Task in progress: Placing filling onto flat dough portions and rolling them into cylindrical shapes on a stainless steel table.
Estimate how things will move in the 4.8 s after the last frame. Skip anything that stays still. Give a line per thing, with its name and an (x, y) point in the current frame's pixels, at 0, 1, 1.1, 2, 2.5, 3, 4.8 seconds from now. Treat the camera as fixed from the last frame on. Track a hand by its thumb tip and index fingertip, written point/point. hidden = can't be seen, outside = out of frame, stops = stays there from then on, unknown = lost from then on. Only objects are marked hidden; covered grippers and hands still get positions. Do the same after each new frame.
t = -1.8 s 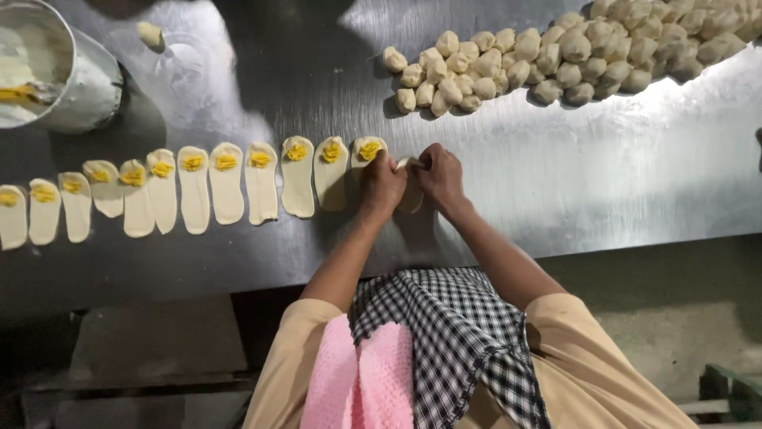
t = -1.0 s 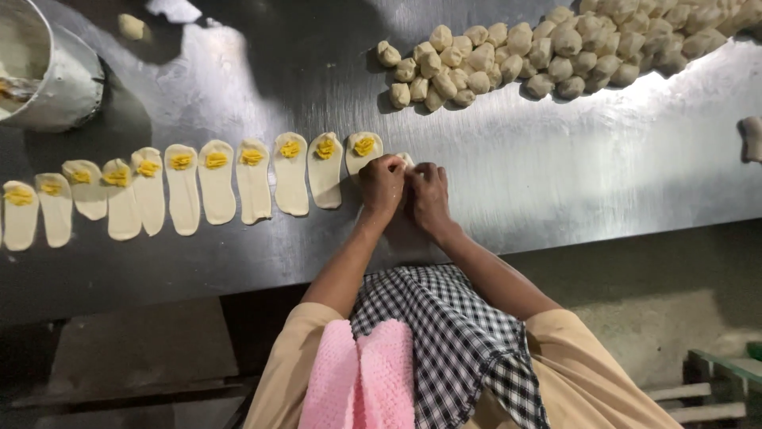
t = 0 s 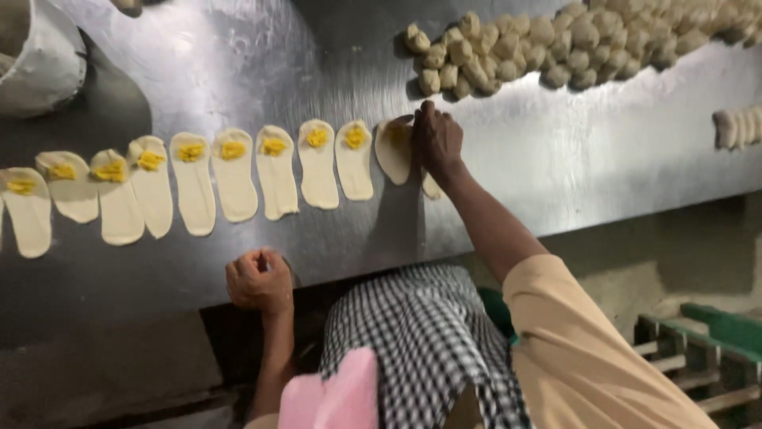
filled dough piece: (430, 182) (426, 192) (427, 185) (430, 185) (421, 180) (421, 172) (758, 124)
left hand: (262, 250)/(258, 259) (258, 250)/(255, 261) (258, 249)/(257, 261) (260, 246)/(261, 258) (265, 248)/(263, 259) (265, 248)/(265, 259) (397, 371)/(389, 361)
right hand: (419, 117)/(425, 115) (419, 123)/(426, 134) (417, 117)/(426, 133) (416, 131)/(430, 152) (422, 155)/(429, 163) (418, 178)/(432, 173) (736, 135)/(745, 129)

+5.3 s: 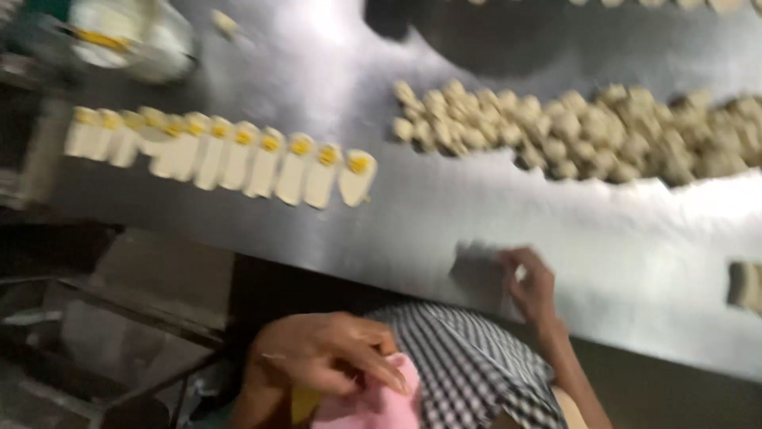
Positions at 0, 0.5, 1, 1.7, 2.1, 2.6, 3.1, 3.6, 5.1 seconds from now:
left hand: (353, 398)/(389, 380) (466, 411)/(473, 403) outside unknown
right hand: (512, 261)/(506, 253) (482, 264)/(478, 256) (449, 269)/(443, 261) (437, 261)/(429, 251) (423, 205)/(417, 196) (398, 211)/(388, 196) (405, 205)/(394, 193) (401, 199)/(384, 176) (381, 184)/(386, 183)

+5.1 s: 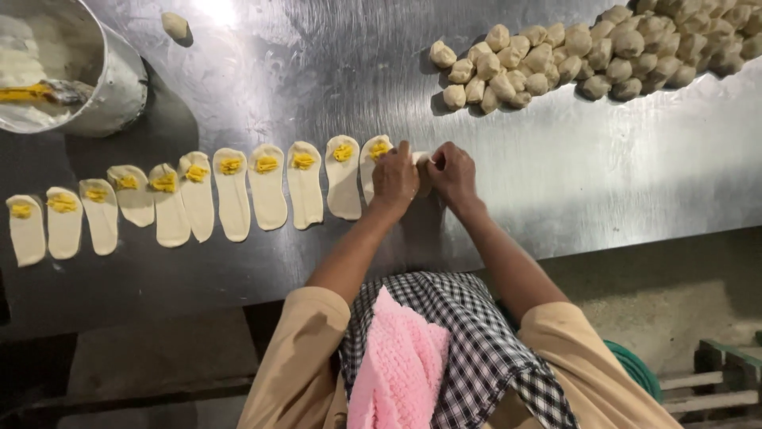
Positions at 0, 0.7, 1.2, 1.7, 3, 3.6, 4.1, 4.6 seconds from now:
short oval filled dough piece: (421, 167) (429, 167) (430, 174) (429, 171) (424, 182) (429, 162) (555, 157) outside
left hand: (413, 163)/(408, 153) (421, 164)/(414, 164) (279, 246)/(272, 249) (282, 244)/(277, 247) (284, 244)/(280, 249) (288, 241)/(284, 246) (272, 241)/(272, 245) (313, 251)/(308, 253)
right hand: (431, 163)/(438, 160) (436, 187)/(430, 177) (418, 120)/(429, 128) (421, 118)/(430, 131) (416, 186)/(432, 163) (418, 130)/(450, 94) (574, 163)/(579, 148) outside

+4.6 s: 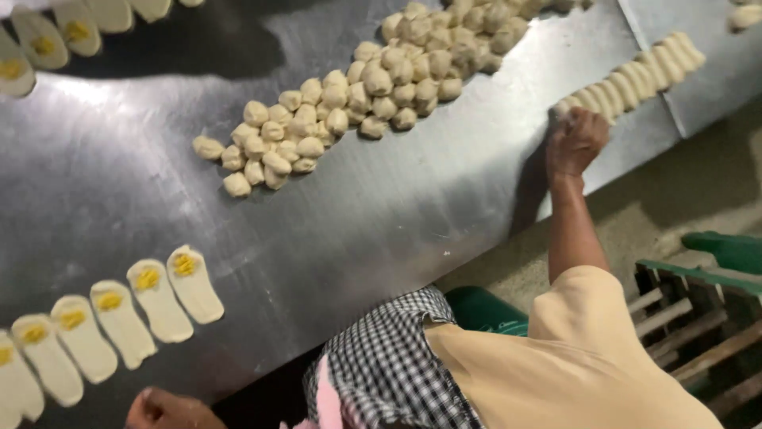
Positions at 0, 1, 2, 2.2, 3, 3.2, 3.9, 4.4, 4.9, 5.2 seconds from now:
long filled dough piece: (194, 285) (267, 274) (254, 289) (259, 290) (257, 268) (262, 261) (245, 262) (234, 272) (222, 291) (217, 295)
left hand: (160, 384)/(157, 386) (250, 245)/(259, 235) (246, 274)/(243, 265) (252, 272)/(249, 263) (264, 251)/(261, 252) (266, 251)/(252, 256) (101, 410)/(95, 411) (94, 407)/(90, 413) (104, 408)/(102, 414) (104, 405)/(107, 411)
right hand: (565, 116)/(572, 115) (279, 229)/(274, 226) (266, 262)/(275, 255) (268, 261)/(275, 256) (275, 270)/(263, 262) (292, 264)/(285, 260) (254, 242)/(266, 216) (252, 246)/(251, 223) (226, 216)/(238, 218) (218, 221)/(236, 230)

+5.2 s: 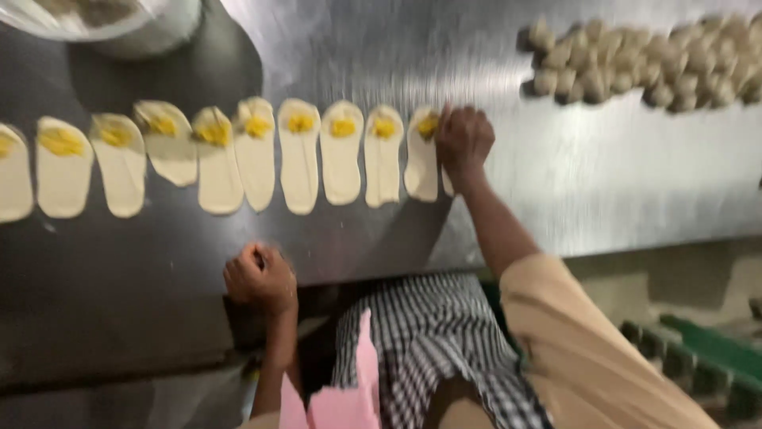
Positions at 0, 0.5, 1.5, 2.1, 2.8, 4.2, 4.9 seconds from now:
long filled dough piece: (448, 180) (453, 182) (447, 175) (459, 243) (461, 218) hidden hidden
long filled dough piece: (421, 154) (421, 154) (421, 154) (421, 154) (421, 154) (421, 154) (413, 169)
left hand: (253, 243)/(255, 251) (256, 240)/(257, 248) (257, 233)/(259, 240) (258, 238)/(258, 242) (242, 229)/(243, 232) (401, 136)/(411, 117) (403, 166)/(405, 160)
right hand: (449, 106)/(452, 125) (444, 117)/(450, 133) (442, 145)/(449, 157) (427, 268)/(449, 230) (470, 227)/(467, 205) (482, 156)/(477, 139) (445, 167)/(437, 157)

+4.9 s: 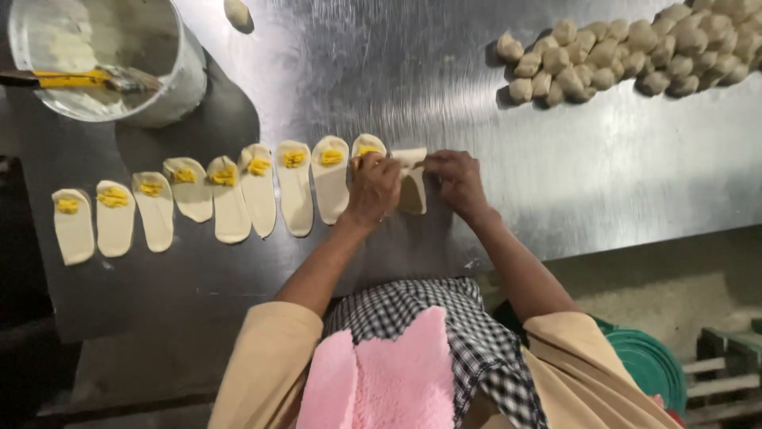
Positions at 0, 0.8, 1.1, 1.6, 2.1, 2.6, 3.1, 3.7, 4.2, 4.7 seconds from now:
long filled dough piece: (411, 176) (418, 172) (421, 159) (413, 179) (419, 185) (418, 177) (425, 188) (425, 185) (418, 187) (415, 179)
left hand: (397, 175)/(399, 170) (413, 154)/(407, 154) (419, 151)/(413, 153) (341, 214)/(332, 225) (258, 252)/(257, 264) (266, 252)/(265, 262) (267, 248)/(266, 260) (275, 243)/(272, 254) stops
right hand: (440, 170)/(431, 162) (431, 168)/(430, 151) (427, 186)/(437, 150) (400, 114)/(410, 115) (404, 117)/(414, 130) (410, 125)/(422, 140) (408, 138)/(420, 152) (413, 139)/(426, 155) (412, 149)/(421, 154) (414, 172)/(428, 166)

